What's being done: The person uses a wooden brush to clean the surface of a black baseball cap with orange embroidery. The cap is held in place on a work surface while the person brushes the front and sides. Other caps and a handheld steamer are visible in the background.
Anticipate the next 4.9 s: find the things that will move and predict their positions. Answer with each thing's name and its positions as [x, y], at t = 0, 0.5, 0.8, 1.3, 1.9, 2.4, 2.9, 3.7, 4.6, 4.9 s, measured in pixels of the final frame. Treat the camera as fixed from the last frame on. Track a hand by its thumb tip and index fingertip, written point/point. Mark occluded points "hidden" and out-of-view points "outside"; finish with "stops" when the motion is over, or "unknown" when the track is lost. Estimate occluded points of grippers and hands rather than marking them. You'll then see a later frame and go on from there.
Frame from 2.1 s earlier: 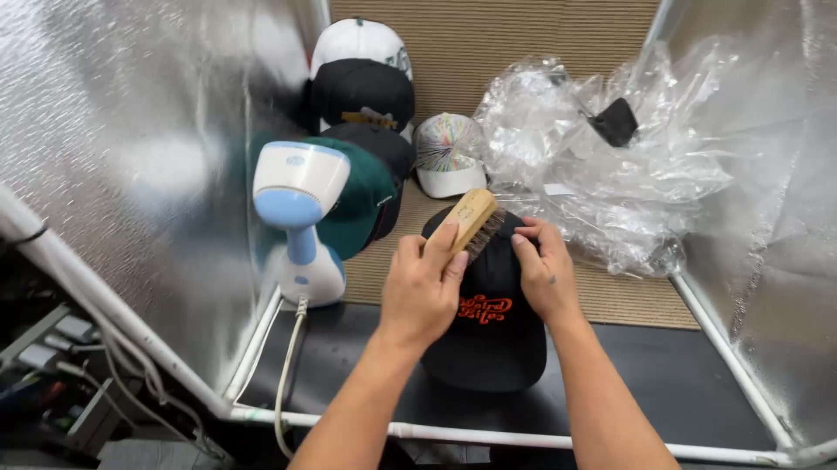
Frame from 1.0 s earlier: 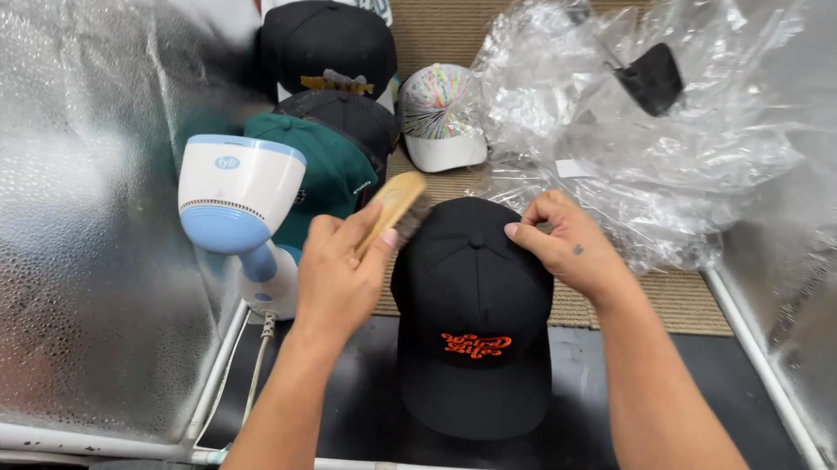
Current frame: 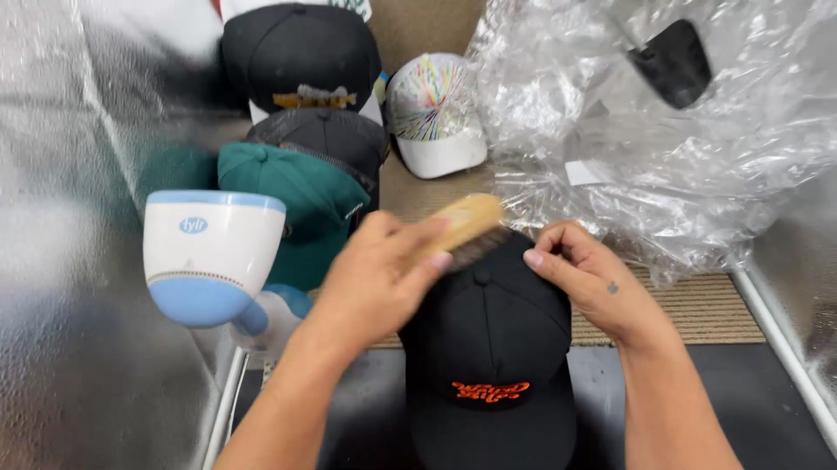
wooden brush: [456, 231] [396, 222] [456, 229] [375, 271] [416, 203] [430, 216] [489, 272] [432, 315] [385, 300] [468, 311]
black cap with orange embroidery: [488, 355] [486, 347] [487, 356] [485, 342] [480, 318] [483, 325] [485, 330] [491, 329] [483, 326] [477, 359]
left hand: [439, 260]/[445, 228] [401, 247]/[394, 219] [440, 246]/[444, 217] [374, 296]/[352, 259] [414, 222]/[403, 196] [423, 248]/[417, 209] [483, 313]/[487, 272] [442, 367]/[408, 319] [392, 347]/[357, 304] [454, 349]/[430, 284]
right hand: [535, 266]/[538, 267] [544, 261]/[543, 250] [552, 259]/[538, 245] [549, 284]/[548, 239] [542, 259]/[540, 228] [534, 265]/[538, 231] [540, 252]/[534, 202] [525, 232]/[517, 227] [508, 224]/[517, 213] [486, 342]/[524, 308]

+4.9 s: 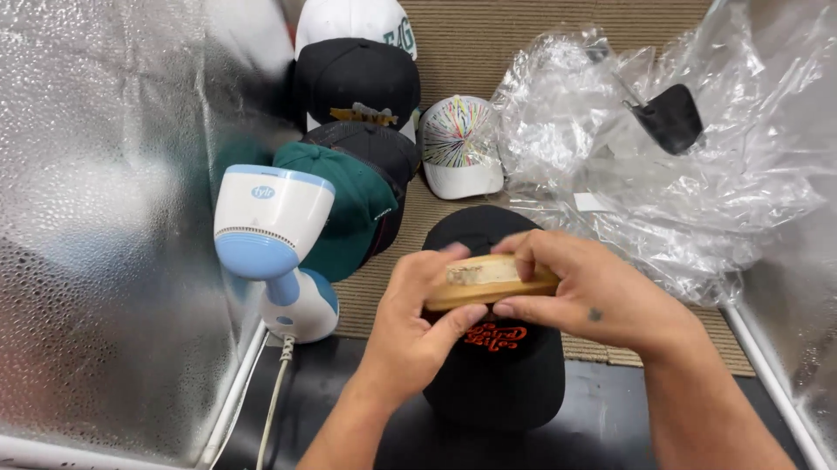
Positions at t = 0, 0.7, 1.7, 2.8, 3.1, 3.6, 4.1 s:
wooden brush: [490, 281] [512, 195] [527, 204] [489, 226] [507, 219] [530, 211] [525, 246]
left hand: [476, 310]/[462, 253] [433, 349]/[417, 315] [533, 328]/[508, 287] [535, 333]/[507, 294] [535, 336]/[510, 295] [535, 335]/[510, 294] [475, 287]/[462, 244]
right hand: [502, 310]/[537, 283] [521, 210]/[524, 189] [538, 201]/[538, 199] [510, 238]/[486, 207] [539, 226]/[543, 230] [541, 209]/[533, 209] [549, 269]/[542, 235]

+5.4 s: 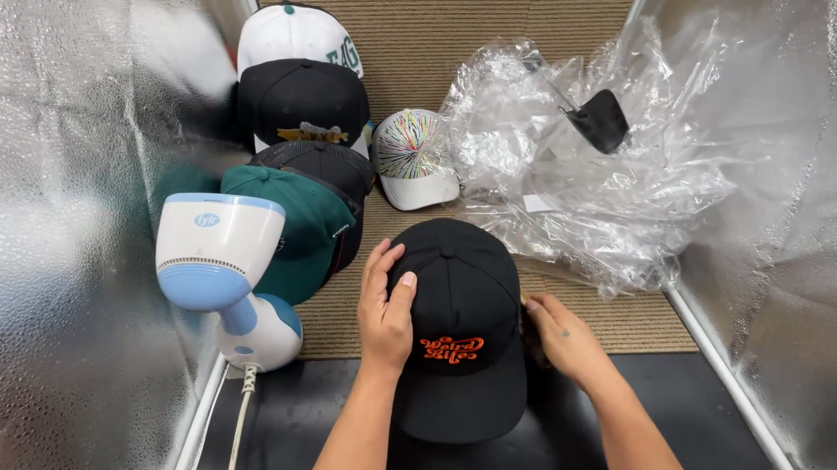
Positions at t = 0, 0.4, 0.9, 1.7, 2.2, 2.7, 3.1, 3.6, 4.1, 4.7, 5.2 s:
wooden brush: [530, 326] [530, 272] [494, 237] [518, 282] [537, 308] [486, 205] [465, 216] [438, 202] [386, 212] [351, 270] [367, 288]
left hand: [407, 275]/[402, 247] [407, 275]/[402, 247] [410, 276]/[403, 248] [407, 277]/[404, 248] [409, 275]/[402, 248] [409, 276]/[402, 248] [454, 233]/[457, 211] [442, 216]/[439, 195] [386, 219]/[380, 206] [350, 290]/[340, 267] [365, 323]/[343, 284]
right hand: [527, 301]/[523, 298] [539, 272]/[534, 273] [510, 235]/[512, 228] [542, 290]/[542, 267] [532, 277]/[536, 294] [493, 204]/[508, 202] [466, 243]/[495, 183] [474, 290]/[477, 258] [478, 288]/[480, 261] [475, 281]/[483, 262] [491, 266]/[482, 244]

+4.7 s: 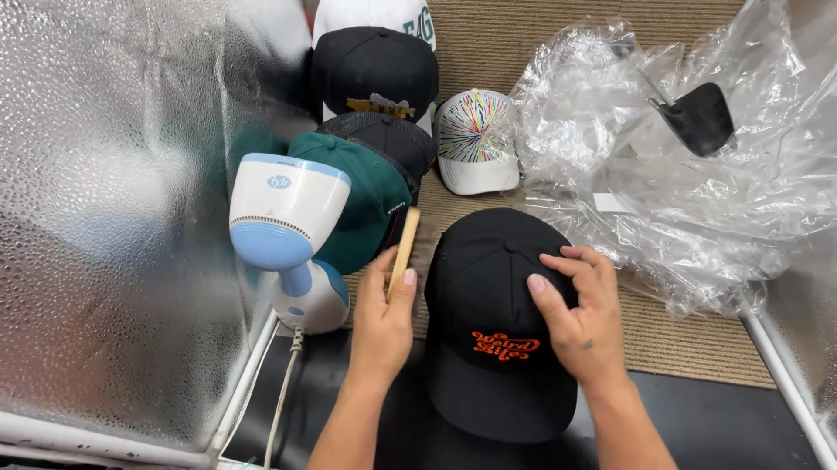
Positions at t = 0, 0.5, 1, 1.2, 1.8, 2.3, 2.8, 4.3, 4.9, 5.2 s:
wooden brush: [407, 251] [424, 271] [532, 341] [410, 273] [480, 336] [493, 410] [428, 366] [407, 355] [445, 377] [407, 343]
left hand: [405, 271]/[396, 246] [419, 307]/[399, 264] [513, 369]/[499, 312] [416, 302]/[381, 266] [471, 371]/[446, 324] [462, 424]/[490, 381] [407, 394]/[421, 342] [386, 385]/[396, 331] [409, 401]/[428, 350] [387, 372]/[395, 323]
right hand: [535, 279]/[546, 259] [555, 265]/[545, 240] [553, 263]/[545, 241] [556, 264]/[546, 241] stops

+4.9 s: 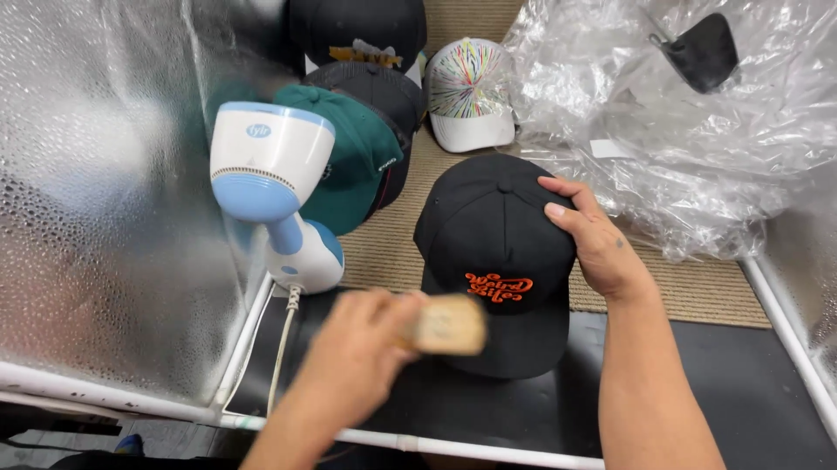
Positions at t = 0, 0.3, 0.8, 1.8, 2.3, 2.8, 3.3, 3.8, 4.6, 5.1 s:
wooden brush: [438, 325] [400, 295] [459, 299] [511, 287] [400, 250] [434, 292] [386, 280] [452, 251] [408, 256] [405, 254]
left hand: [404, 350]/[421, 299] [382, 325]/[387, 276] [430, 310]/[439, 282] [491, 314]/[489, 258] [411, 265]/[383, 240] [403, 307]/[419, 276] [379, 308]/[362, 266] [461, 298]/[412, 235] [418, 259]/[396, 251] [412, 261]/[390, 248]

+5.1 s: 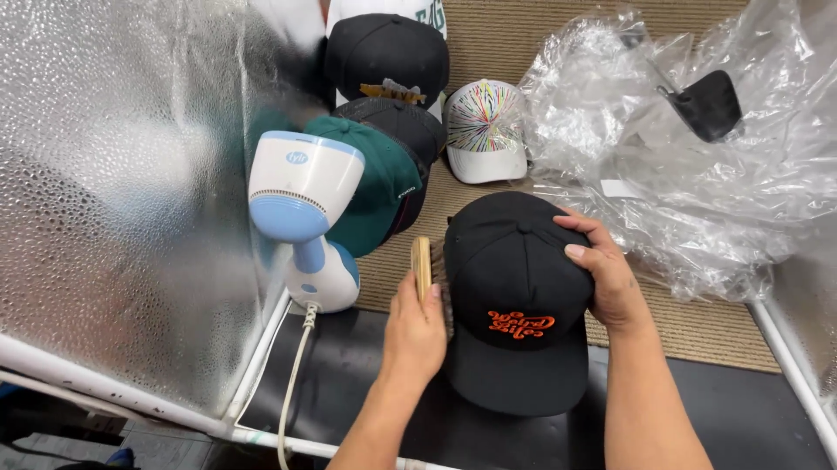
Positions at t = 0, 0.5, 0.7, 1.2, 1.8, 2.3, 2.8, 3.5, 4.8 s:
wooden brush: [425, 278] [421, 280] [505, 282] [535, 288] [423, 255] [415, 248] [466, 252] [475, 211] [488, 189]
left hand: [433, 286]/[411, 271] [426, 289]/[411, 273] [505, 327]/[478, 270] [541, 329]/[525, 276] [428, 270]/[407, 249] [420, 270]/[399, 241] [467, 287]/[441, 239] [471, 236]/[456, 200] [480, 204]/[465, 185]
right hand: [570, 248]/[560, 221] [572, 250]/[557, 223] [571, 252]/[557, 225] [577, 247]/[564, 220] [572, 245]/[561, 219] [570, 248]/[554, 222] [572, 249]/[555, 222] [567, 222]/[563, 227] [584, 230]/[557, 216]

